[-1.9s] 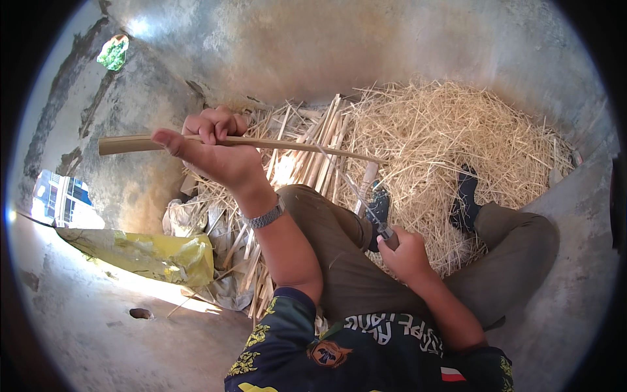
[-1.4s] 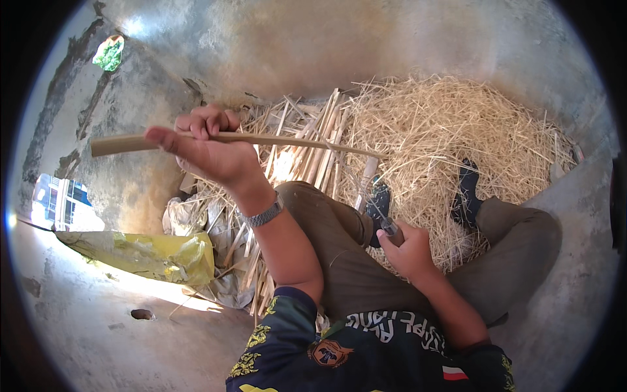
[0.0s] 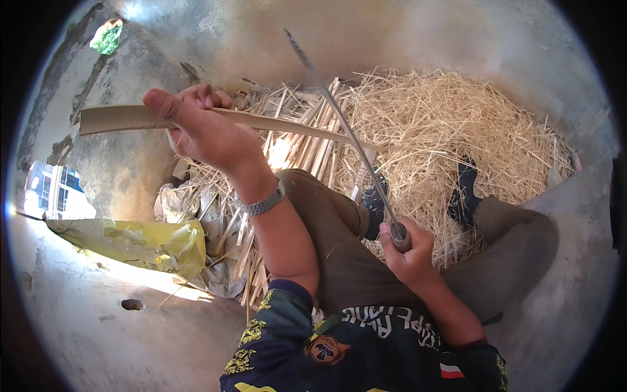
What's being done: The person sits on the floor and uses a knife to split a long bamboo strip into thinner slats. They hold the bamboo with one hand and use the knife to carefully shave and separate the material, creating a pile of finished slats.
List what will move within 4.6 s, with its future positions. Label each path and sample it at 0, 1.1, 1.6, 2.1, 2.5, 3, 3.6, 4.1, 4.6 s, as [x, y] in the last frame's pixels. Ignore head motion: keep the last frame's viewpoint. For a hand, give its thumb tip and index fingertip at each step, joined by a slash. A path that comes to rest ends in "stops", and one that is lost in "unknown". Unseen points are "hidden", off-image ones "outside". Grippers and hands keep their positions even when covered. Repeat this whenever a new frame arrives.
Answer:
long bamboo strip: [245, 120] [260, 113] [272, 106] [278, 104] [289, 112] [297, 112] [298, 111] [276, 102] [298, 105]
long-bladed knife: [358, 147] [361, 165] [378, 177] [380, 168] [383, 173] [383, 170] [368, 162] [381, 176] [391, 166]
left hand: [145, 97]/[197, 107] [148, 92]/[208, 98] [162, 96]/[233, 85] [167, 96]/[244, 80] [153, 101]/[230, 84] [153, 98]/[234, 82] [159, 95]/[232, 82] [175, 81]/[237, 71] [189, 74]/[242, 79]
right hand: [382, 234]/[390, 237] [386, 223]/[392, 223] [391, 212]/[395, 216] [395, 211]/[398, 212] [394, 212]/[400, 218] [396, 215]/[402, 219] [389, 210]/[393, 212] [390, 213]/[394, 215] [396, 213]/[400, 218]

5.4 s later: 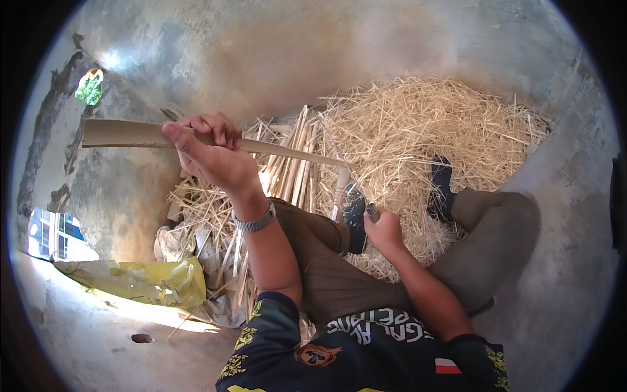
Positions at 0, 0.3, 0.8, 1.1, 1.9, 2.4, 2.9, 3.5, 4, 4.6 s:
long-bladed knife: [357, 184] [361, 192] [363, 158] [365, 199] [365, 191] [360, 185] [363, 186] [353, 159] [361, 164] [373, 199]
left hand: [163, 128]/[202, 129] [164, 131]/[202, 127] [158, 138]/[203, 128] [150, 155]/[195, 136] [150, 155]/[198, 139] [142, 163]/[193, 139] [142, 165]/[195, 139] [134, 171]/[185, 141] [139, 173]/[191, 139] [144, 165]/[202, 135]
right hand: [370, 219]/[374, 222] [372, 222]/[377, 226] [370, 209]/[376, 218] [374, 227]/[378, 230] [373, 220]/[376, 224] [372, 221]/[378, 224] [375, 219]/[382, 222] [367, 206]/[370, 208] [373, 213]/[375, 216] [382, 225]/[386, 229]

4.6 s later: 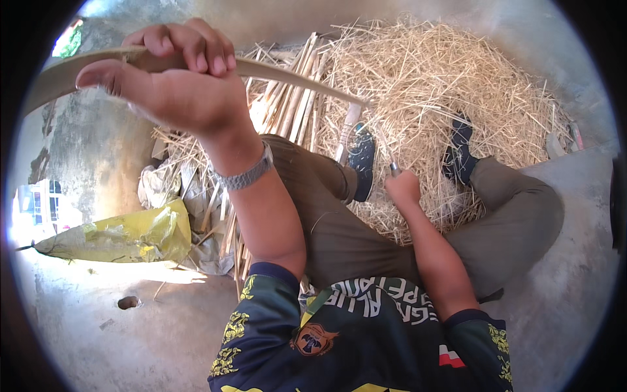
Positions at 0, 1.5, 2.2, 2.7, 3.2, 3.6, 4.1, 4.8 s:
long bamboo strip: [245, 67] [209, 169] [219, 165] [239, 180] [237, 140] [238, 150] [216, 137] [258, 154]
long-bladed knife: [385, 144] [334, 114] [388, 106] [418, 107] [402, 97] [424, 98] [331, 105] [422, 101]
left hand: [69, 112]/[169, 44] [60, 324]/[73, 286] [82, 351]/[90, 323] [96, 360]/[107, 344] [104, 349]/[109, 335] [107, 359]/[113, 345] [110, 370]/[109, 344] [102, 339]/[108, 327]
right hand: [393, 175]/[396, 179] [373, 162]/[380, 160] [385, 157]/[385, 165] [414, 148]/[417, 155] [407, 141]/[411, 148] [420, 147]/[423, 151] [375, 153]/[381, 151] [413, 145]/[415, 153]

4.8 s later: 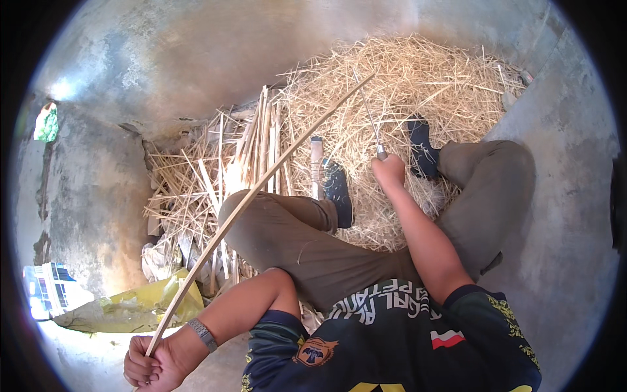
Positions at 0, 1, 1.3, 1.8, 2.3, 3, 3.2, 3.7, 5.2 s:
long bamboo strip: [240, 209] [211, 227] [175, 157] [219, 54] [181, 98] [176, 94] [178, 84] [180, 96] [165, 106]
long-bladed knife: [370, 118] [343, 95] [353, 82] [357, 59] [360, 57] [338, 169] [349, 149] [330, 138] [341, 183]
left hand: outside/[138, 381] [88, 360]/[106, 333] [58, 219]/[105, 184] [98, 10]/[157, 8] [57, 100]/[116, 69] [69, 86]/[110, 82] [80, 77]/[119, 74] [79, 84]/[118, 77] [80, 93]/[126, 82]
right hand: [375, 160]/[380, 167] [351, 146]/[359, 156] [360, 133]/[368, 146] [349, 102]/[359, 114] [353, 116]/[358, 132] [350, 201]/[355, 208] [354, 191]/[358, 198] [346, 182]/[352, 191] [342, 206]/[345, 208]

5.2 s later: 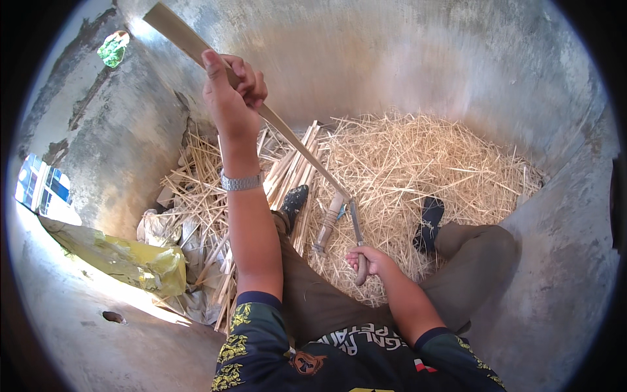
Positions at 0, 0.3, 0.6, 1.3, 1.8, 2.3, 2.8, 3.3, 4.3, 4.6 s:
long bamboo strip: [266, 113] [245, 102] [231, 129] [231, 130] [239, 132] [243, 133] [260, 138] [251, 145] [260, 139] [265, 135]
long-bladed knife: [357, 233] [367, 226] [352, 207] [326, 189] [328, 185] [351, 193] [367, 209] [338, 211] [345, 199] [373, 193]
left hand: [203, 55]/[242, 72] [199, 50]/[226, 47] [141, 87]/[186, 82] [147, 83]/[190, 92] [158, 79]/[202, 90] [161, 88]/[212, 81] [190, 78]/[247, 72] [168, 92]/[231, 86] [154, 98]/[228, 85] [158, 92]/[231, 83]
right hand: [350, 253]/[351, 256] [355, 232]/[360, 235] [336, 231]/[346, 239] [318, 251]/[326, 262] [318, 250]/[327, 262] [339, 267]/[349, 278] [343, 260]/[352, 271] [340, 262]/[350, 270] [346, 260]/[356, 264] [346, 261]/[355, 266]

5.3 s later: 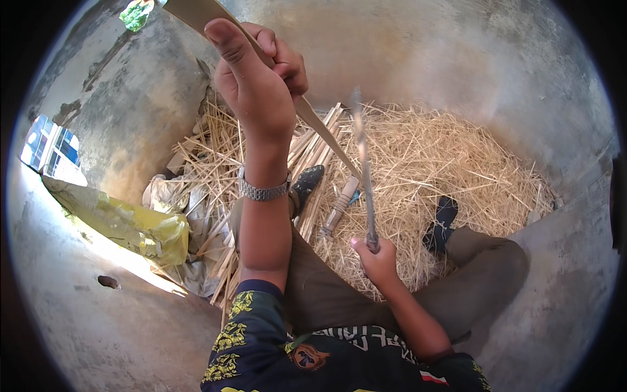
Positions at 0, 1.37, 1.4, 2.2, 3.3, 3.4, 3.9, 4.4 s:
long bamboo strip: [302, 108] [280, 111] [282, 111] [274, 110] [263, 50] [263, 0] [285, 74] [320, 64]
long-bladed knife: [366, 178] [364, 179] [370, 180] [352, 184] [365, 201] [365, 222] [353, 175] [364, 184]
left hand: [202, 29]/[266, 46] [191, 37]/[257, 49] [190, 38]/[256, 49] [196, 25]/[252, 52] [400, 17]/outside [424, 48]/outside [428, 182]/[431, 166] [416, 207]/[417, 198]
right hand: [354, 242]/[365, 256] [357, 246]/[369, 259] [356, 246]/[368, 259] [360, 244]/[370, 256] [363, 240]/[368, 248] [358, 239]/[363, 247] [360, 233]/[366, 231] [364, 226]/[369, 224]

